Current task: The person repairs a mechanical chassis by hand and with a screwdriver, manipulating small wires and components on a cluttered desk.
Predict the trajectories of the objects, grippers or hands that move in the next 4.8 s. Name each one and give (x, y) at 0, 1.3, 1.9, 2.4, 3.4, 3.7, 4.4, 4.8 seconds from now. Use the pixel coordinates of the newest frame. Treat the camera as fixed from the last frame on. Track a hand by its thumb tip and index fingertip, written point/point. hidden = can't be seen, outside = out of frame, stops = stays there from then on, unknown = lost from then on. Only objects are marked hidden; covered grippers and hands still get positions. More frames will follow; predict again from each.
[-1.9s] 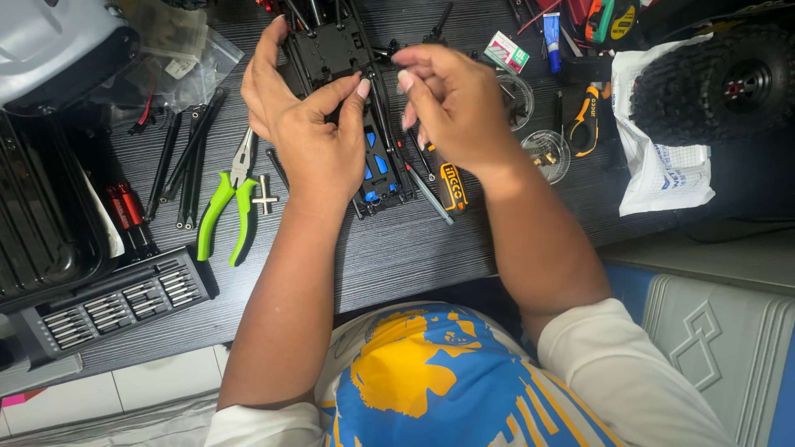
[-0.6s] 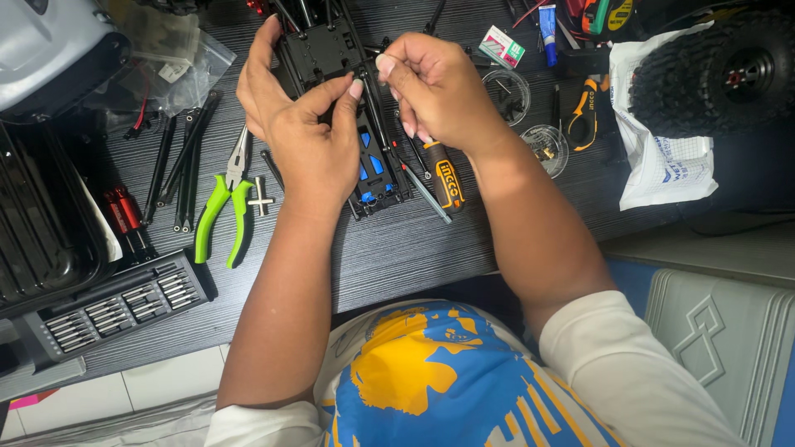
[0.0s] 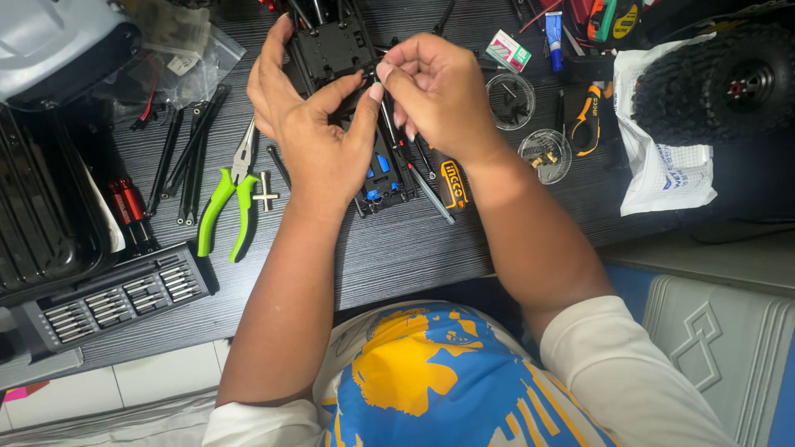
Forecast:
small black screw: (371, 72) (383, 69) (382, 65) (383, 66) (382, 52) stops
right hand: (384, 69)/(385, 67) (402, 64)/(391, 67) (402, 69)/(389, 61) (396, 65)/(387, 67) (392, 64)/(389, 83) (395, 66)/(390, 70) (391, 60)/(392, 78) (393, 58)/(399, 86)

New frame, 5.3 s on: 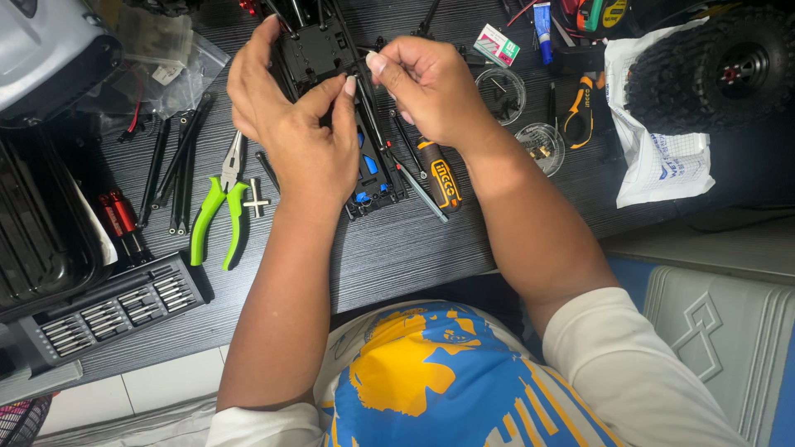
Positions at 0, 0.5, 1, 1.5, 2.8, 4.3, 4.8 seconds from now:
left hand: (354, 88)/(347, 81) (354, 89)/(347, 81) (355, 96)/(348, 85) (363, 106)/(351, 115) (361, 99)/(351, 111) (362, 104)/(348, 117) (361, 104)/(347, 116)
right hand: (376, 62)/(379, 84) (382, 66)/(374, 74) (379, 66)/(378, 80) (378, 67)/(376, 79) (373, 60)/(374, 68) (380, 62)/(380, 74) (382, 55)/(378, 80)

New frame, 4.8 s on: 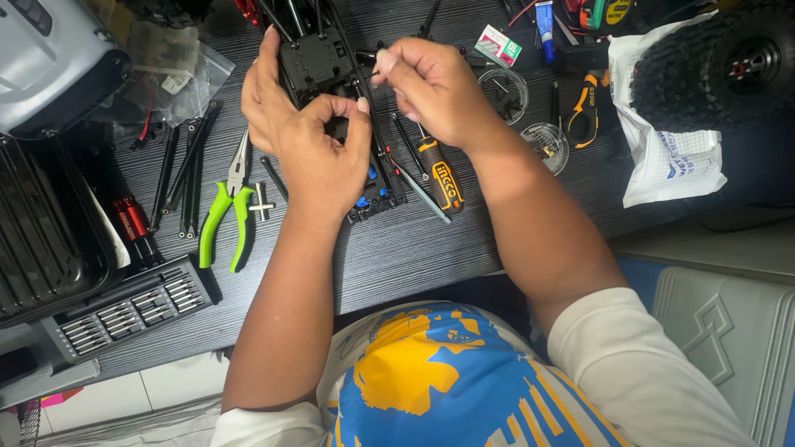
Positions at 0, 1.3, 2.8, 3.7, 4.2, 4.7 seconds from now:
small black screw: (366, 55) (364, 82) stops
right hand: (386, 61)/(382, 85) (380, 74)/(378, 91) (376, 76)/(385, 106) (377, 81)/(378, 104) (373, 79)/(380, 86) (375, 79)/(383, 104)

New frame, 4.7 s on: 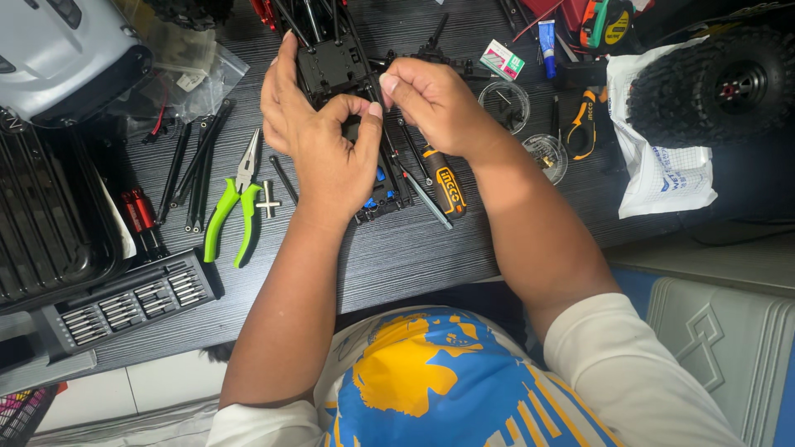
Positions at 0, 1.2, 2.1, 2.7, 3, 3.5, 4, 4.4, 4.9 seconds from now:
right hand: (388, 82)/(393, 106) (390, 79)/(391, 95) (390, 84)/(390, 89) (389, 85)/(387, 86) (390, 87)/(388, 87) (394, 86)/(389, 88) (387, 84)/(385, 88) (424, 68)/(418, 72) (423, 88)/(419, 75)

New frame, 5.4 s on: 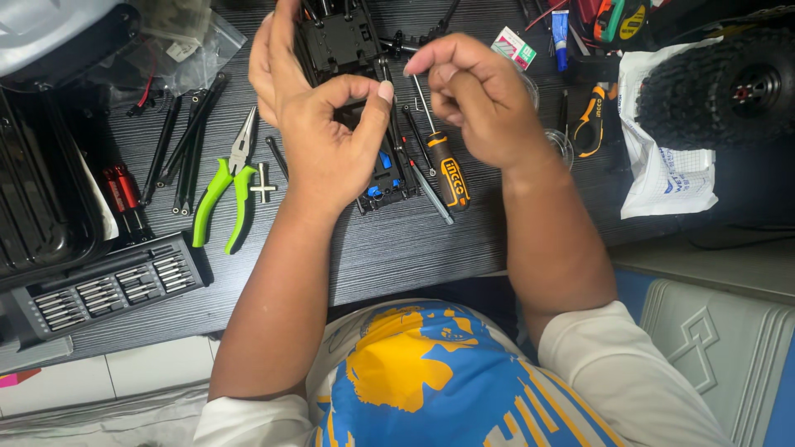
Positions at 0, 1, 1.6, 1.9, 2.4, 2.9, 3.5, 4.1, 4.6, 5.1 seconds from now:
black metal link rod: (391, 106) (408, 96) (405, 81) (411, 89) (406, 98) (410, 104) (401, 110) (395, 107) (388, 107) (386, 105)
left hand: (388, 96)/(377, 101) (408, 119)/(387, 109) (386, 105)/(369, 90) (388, 106)/(378, 90) (384, 96)/(369, 72) (379, 97)/(371, 85) (367, 106)/(360, 92) (369, 103)/(369, 79) (367, 98)/(364, 89) (370, 92)/(364, 88)
right hand: (444, 74)/(419, 74) (449, 70)/(433, 71) (453, 76)/(443, 63) (435, 92)/(440, 63) (414, 108)/(423, 90) (417, 111)/(429, 106) (403, 119)/(421, 124) (392, 115)/(410, 123) (387, 119)/(413, 141) (383, 122)/(401, 140)

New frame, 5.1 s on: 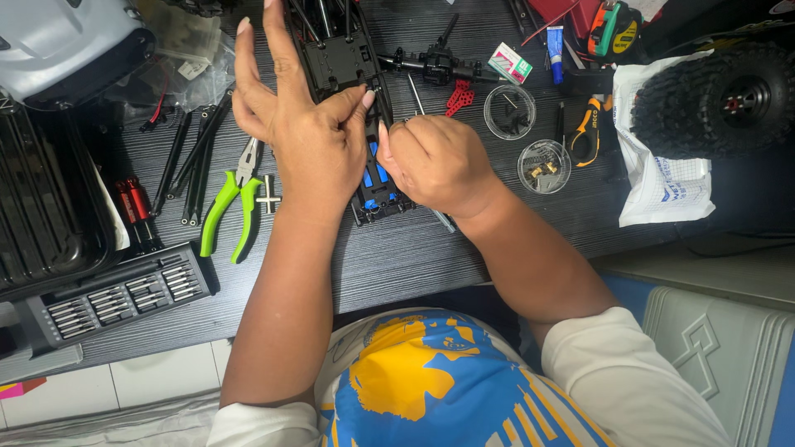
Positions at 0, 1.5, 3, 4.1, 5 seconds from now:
right hand: (382, 131)/(400, 149) (390, 111)/(404, 100) (395, 119)/(404, 108) (379, 109)/(383, 96) (381, 109)/(381, 93)

